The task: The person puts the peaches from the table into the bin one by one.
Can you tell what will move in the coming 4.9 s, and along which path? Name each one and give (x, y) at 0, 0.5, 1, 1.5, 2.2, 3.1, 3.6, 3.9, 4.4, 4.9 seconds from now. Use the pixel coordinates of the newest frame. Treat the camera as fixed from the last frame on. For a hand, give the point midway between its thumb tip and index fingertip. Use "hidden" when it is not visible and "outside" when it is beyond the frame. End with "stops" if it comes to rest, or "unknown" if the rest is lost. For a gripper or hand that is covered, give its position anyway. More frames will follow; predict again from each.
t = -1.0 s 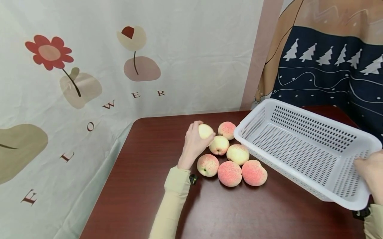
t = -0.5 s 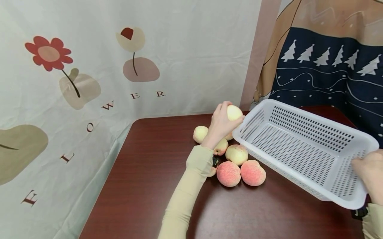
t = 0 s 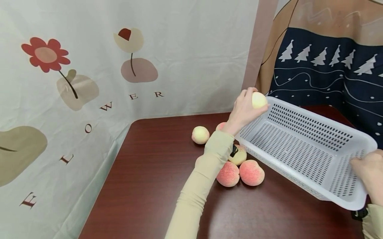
pale yellow peach: (258, 101) (277, 99) (285, 103) (282, 116) (273, 124) (265, 127) stops
left hand: (258, 98) (278, 96) (286, 101) (283, 115) (275, 123) (281, 117) (249, 134) (216, 147) (205, 158) (207, 162)

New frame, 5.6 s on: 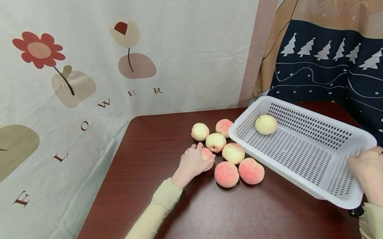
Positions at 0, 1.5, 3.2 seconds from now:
pink and yellow peach: (205, 159) (276, 116) (296, 129)
left hand: (202, 155) (277, 110) (301, 133)

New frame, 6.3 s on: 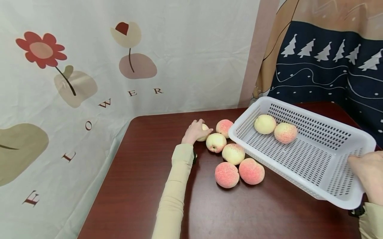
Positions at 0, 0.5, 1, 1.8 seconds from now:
oblong red and yellow peach: (201, 132) (201, 133) (201, 132) (206, 120)
left hand: (203, 126) (202, 128) (201, 127) (205, 113)

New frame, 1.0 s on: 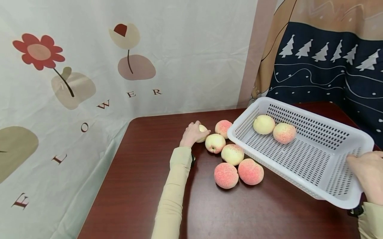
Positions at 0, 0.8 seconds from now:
oblong red and yellow peach: (200, 133) (205, 120)
left hand: (200, 128) (204, 114)

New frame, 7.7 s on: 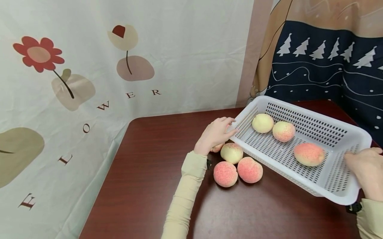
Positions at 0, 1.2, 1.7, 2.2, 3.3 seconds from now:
pale yellow peach: (216, 146) (216, 141) (216, 141) (212, 137) (242, 121)
left hand: (232, 126) (219, 140) (217, 139) (213, 133) (244, 118)

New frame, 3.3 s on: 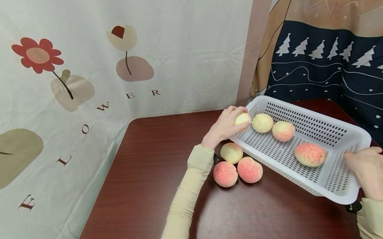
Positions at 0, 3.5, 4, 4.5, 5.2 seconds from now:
pale yellow peach: (242, 121) (251, 138) stops
left hand: (244, 118) (251, 130) (233, 113) (222, 118) (226, 128)

